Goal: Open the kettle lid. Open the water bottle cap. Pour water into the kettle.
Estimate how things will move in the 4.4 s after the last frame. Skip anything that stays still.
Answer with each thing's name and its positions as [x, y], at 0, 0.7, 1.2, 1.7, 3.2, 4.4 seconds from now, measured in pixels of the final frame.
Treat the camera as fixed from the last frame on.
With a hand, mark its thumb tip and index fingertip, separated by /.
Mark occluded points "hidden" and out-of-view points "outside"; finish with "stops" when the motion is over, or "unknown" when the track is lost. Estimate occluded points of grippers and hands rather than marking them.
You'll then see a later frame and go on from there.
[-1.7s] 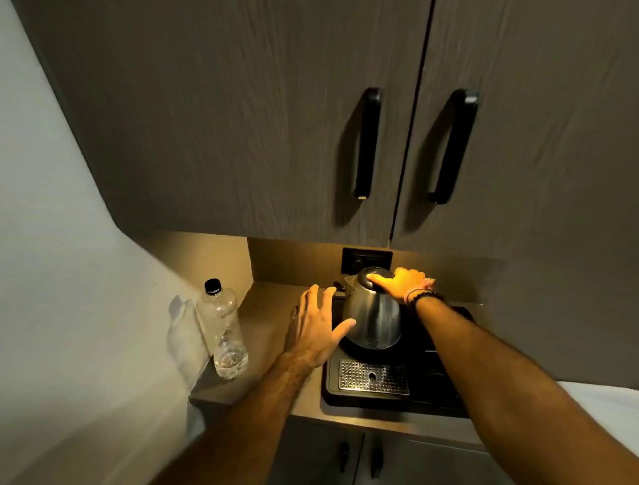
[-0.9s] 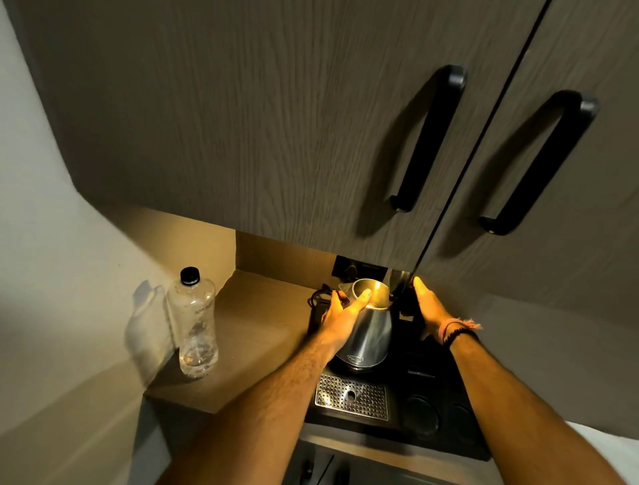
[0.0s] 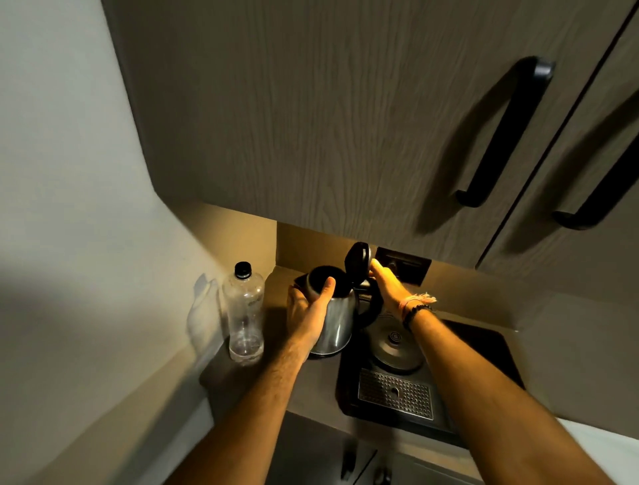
stainless steel electric kettle: [330, 313] [312, 334] [305, 333] stops
clear plastic water bottle: [245, 316] [245, 316] [247, 318] [246, 317] [259, 329] [237, 319]
black bottle cap: [243, 269] [243, 269] [248, 266] [241, 257] [278, 379] [278, 379]
left hand: [329, 279]/[304, 284] [309, 315]/[275, 301] [244, 274]/[246, 259] [256, 262]/[238, 253] [287, 332]/[271, 278] [273, 342]/[268, 298]
right hand: [364, 257]/[346, 275] [340, 277]/[323, 292] [333, 288]/[340, 279] [331, 293]/[342, 280] [344, 284]/[355, 263] [345, 285]/[354, 265]

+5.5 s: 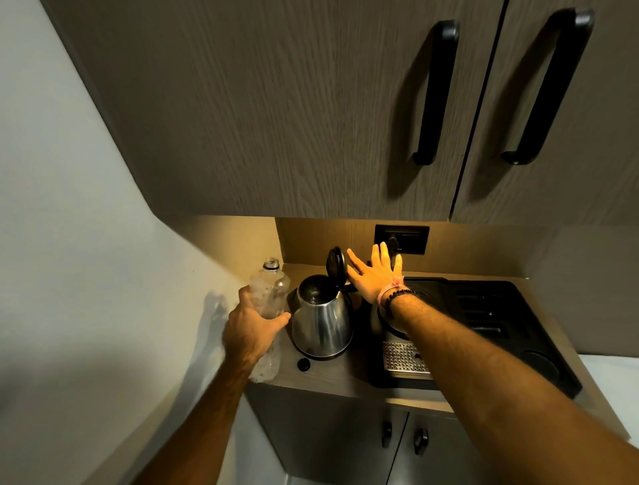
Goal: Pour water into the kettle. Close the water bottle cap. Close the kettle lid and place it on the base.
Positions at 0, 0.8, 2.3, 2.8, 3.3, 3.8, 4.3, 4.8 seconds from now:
stainless steel electric kettle: [321, 318] [321, 318] [321, 318] [316, 318] [323, 320] [323, 317] [318, 312] [336, 294]
black bottle cap: [304, 364] [304, 364] [251, 269] stops
left hand: [291, 314]/[253, 292] [291, 352]/[261, 346] [257, 267]/[246, 255] [255, 269]/[248, 254] [344, 306]/[309, 266] [348, 307]/[306, 274] [336, 296]/[279, 298] [349, 270]/[303, 277]
right hand: [345, 269]/[353, 248] [345, 270]/[350, 251] [342, 273]/[351, 256] [313, 281]/[326, 260] [336, 280]/[345, 257] [351, 300]/[350, 267] [346, 291]/[346, 279] [367, 274]/[366, 262]

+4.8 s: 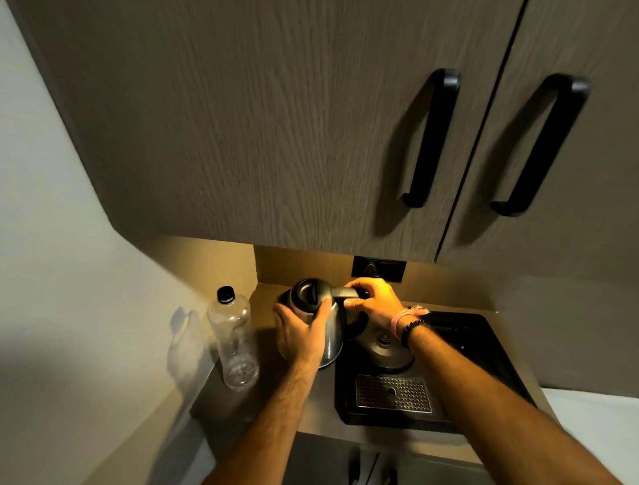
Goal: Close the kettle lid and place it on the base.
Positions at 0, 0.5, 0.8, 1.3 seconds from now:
stainless steel electric kettle: [313, 324] [390, 317] [398, 316] [400, 321]
left hand: [328, 299]/[279, 303] [400, 293]/[347, 285] [402, 297]/[357, 284] [405, 301]/[359, 286]
right hand: [346, 304]/[346, 291] [423, 301]/[421, 287] [433, 301]/[431, 290] [434, 303]/[431, 292]

